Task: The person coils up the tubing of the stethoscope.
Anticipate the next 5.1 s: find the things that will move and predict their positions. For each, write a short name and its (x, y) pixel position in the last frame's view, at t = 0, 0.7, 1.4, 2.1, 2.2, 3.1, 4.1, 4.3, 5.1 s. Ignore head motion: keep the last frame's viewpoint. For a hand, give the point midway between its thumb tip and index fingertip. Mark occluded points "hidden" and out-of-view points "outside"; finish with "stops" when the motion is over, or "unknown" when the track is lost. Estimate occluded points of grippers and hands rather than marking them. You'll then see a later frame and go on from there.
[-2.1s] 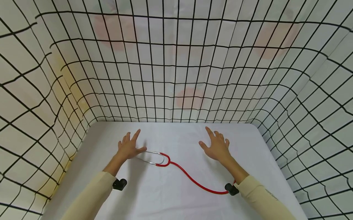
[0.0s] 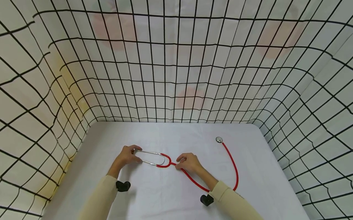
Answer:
red stethoscope: (176, 164) (177, 165) (179, 163) (188, 157) (188, 157) (187, 151) (185, 148) (184, 154) (194, 157)
left hand: (144, 155) (142, 156) (142, 158) (149, 153) (149, 152) (145, 145) (156, 147) (162, 151) (177, 152)
right hand: (179, 164) (182, 168) (186, 165) (196, 159) (196, 159) (202, 157) (196, 144) (191, 143) (186, 144)

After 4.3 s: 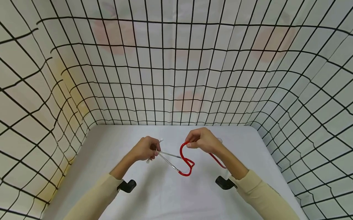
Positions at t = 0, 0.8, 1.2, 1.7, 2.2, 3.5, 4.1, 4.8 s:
red stethoscope: (182, 155) (192, 158) (193, 153) (190, 135) (183, 126) (175, 149) (184, 163) (191, 151)
left hand: (161, 153) (175, 153) (177, 150) (174, 140) (170, 133) (162, 148) (171, 158) (177, 151)
right hand: (189, 145) (184, 145) (182, 146) (177, 143) (174, 144) (180, 146) (186, 142) (185, 146)

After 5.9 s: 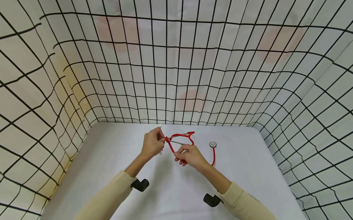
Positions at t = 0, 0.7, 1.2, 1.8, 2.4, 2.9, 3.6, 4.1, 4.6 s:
red stethoscope: (179, 135) (178, 141) (176, 145) (182, 155) (188, 158) (190, 153) (186, 137) (178, 130) (170, 132)
left hand: (166, 139) (165, 143) (166, 145) (171, 152) (177, 156) (179, 152) (175, 140) (168, 135) (160, 136)
right hand: (178, 155) (180, 155) (181, 156) (182, 149) (185, 148) (185, 148) (182, 145) (179, 151) (181, 151)

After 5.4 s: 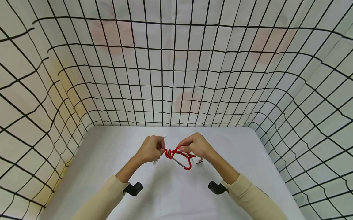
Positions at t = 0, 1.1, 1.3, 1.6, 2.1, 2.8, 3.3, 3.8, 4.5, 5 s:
red stethoscope: (175, 152) (178, 148) (177, 143) (173, 137) (170, 136) (161, 134) (169, 150) (180, 158) (181, 155) (177, 142)
left hand: (166, 151) (170, 147) (170, 144) (167, 139) (164, 137) (154, 135) (161, 147) (172, 154) (173, 151) (170, 142)
right hand: (182, 148) (180, 148) (180, 144) (178, 144) (179, 147) (178, 152) (181, 146) (187, 142) (185, 144) (181, 148)

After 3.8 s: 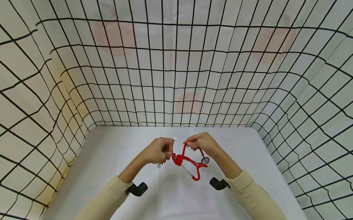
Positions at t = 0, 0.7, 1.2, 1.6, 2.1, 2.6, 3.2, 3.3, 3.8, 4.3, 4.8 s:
red stethoscope: (181, 159) (182, 155) (179, 143) (175, 140) (172, 139) (174, 145) (176, 145) (175, 144) (173, 140) (171, 141) (176, 147)
left hand: (174, 154) (175, 151) (171, 142) (168, 139) (164, 139) (167, 143) (172, 148) (172, 147) (169, 141) (168, 141) (172, 149)
right hand: (189, 143) (187, 144) (183, 149) (182, 151) (180, 156) (182, 156) (186, 152) (186, 152) (184, 157) (181, 166) (188, 152)

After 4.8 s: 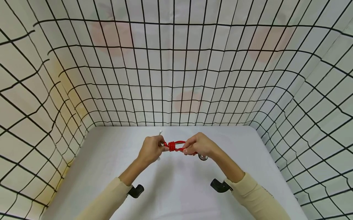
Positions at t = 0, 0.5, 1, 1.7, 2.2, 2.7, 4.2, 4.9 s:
red stethoscope: (174, 146) (182, 153) (184, 151) (180, 139) (178, 138) (177, 138) stops
left hand: (170, 147) (176, 153) (178, 151) (174, 140) (172, 138) stops
right hand: (186, 151) (187, 143) (189, 148) (185, 145) (181, 149) (181, 151) (183, 137) (188, 137)

